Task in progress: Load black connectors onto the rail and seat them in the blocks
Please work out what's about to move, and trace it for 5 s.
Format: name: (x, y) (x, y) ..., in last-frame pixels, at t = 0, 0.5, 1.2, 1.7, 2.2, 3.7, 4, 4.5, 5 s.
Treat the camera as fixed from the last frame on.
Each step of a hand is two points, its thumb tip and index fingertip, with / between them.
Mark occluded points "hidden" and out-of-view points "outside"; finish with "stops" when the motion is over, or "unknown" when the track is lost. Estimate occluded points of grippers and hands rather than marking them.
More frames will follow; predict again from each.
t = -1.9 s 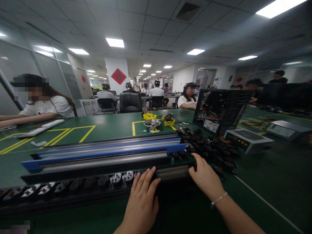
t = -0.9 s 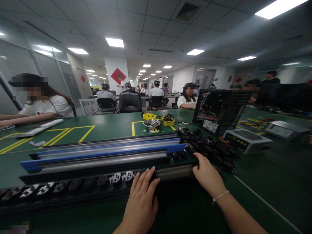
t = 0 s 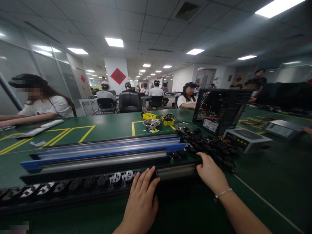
black socket connector: (201, 161) (203, 161) (215, 156) (221, 154) (216, 156) hidden hidden hidden hidden
black socket connector: (154, 175) (154, 175) (154, 175) (154, 175) (154, 175) (158, 175) (158, 175) (159, 173) (161, 172)
left hand: (151, 193)/(160, 179) (151, 193)/(161, 179) (151, 193)/(160, 180) (152, 193)/(160, 179) (151, 193)/(160, 179) (147, 187)/(154, 172) (147, 188)/(152, 174) (147, 188)/(153, 178) (150, 191)/(157, 174)
right hand: (202, 164)/(198, 154) (204, 164)/(199, 154) (213, 157)/(214, 150) (220, 154)/(218, 149) (211, 156)/(209, 154) (157, 179)/(155, 166) (156, 175)/(154, 168) (157, 172)/(155, 167) (160, 171)/(157, 166)

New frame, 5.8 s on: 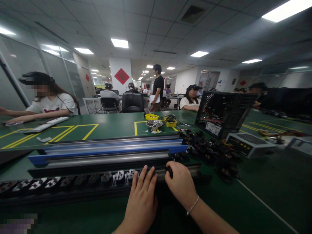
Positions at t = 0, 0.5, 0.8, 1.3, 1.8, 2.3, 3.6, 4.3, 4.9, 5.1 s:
black socket connector: (170, 172) (171, 171) (173, 170) (177, 168) (180, 167) (185, 165) (196, 163) (199, 164) stops
right hand: (170, 172)/(166, 169) (171, 171)/(167, 168) (174, 171)/(169, 165) (179, 171)/(174, 163) (184, 171)/(178, 163) (188, 169)/(182, 163) (199, 168)/(192, 159) (199, 167)/(197, 160) (200, 168)/(198, 163) (200, 169)/(197, 164)

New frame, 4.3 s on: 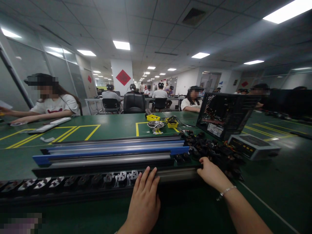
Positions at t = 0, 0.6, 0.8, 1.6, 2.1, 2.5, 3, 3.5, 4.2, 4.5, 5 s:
left hand: (153, 192)/(161, 177) (152, 193)/(161, 179) (153, 194)/(161, 180) (153, 194)/(161, 180) (153, 195)/(161, 180) (153, 194)/(161, 180) (152, 193)/(160, 179) (149, 193)/(160, 175) (149, 193)/(160, 173) (148, 192)/(158, 172) (145, 184)/(148, 165)
right hand: (201, 169)/(199, 161) (202, 170)/(200, 164) (202, 170)/(199, 165) (206, 171)/(200, 166) (205, 170)/(199, 165) (207, 170)/(201, 166) (208, 171)/(203, 166) (204, 164)/(201, 160) (211, 155)/(211, 148) (199, 152)/(200, 144) (146, 171)/(145, 169)

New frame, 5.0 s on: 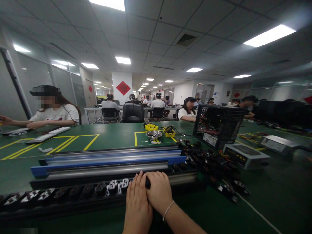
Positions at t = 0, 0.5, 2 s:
black socket connector: (148, 183) (151, 180) (159, 177)
left hand: (144, 195)/(147, 175) (143, 194)/(146, 177) (148, 200)/(156, 188)
right hand: (145, 181)/(144, 179) (151, 180)/(150, 180) (160, 178)/(158, 173)

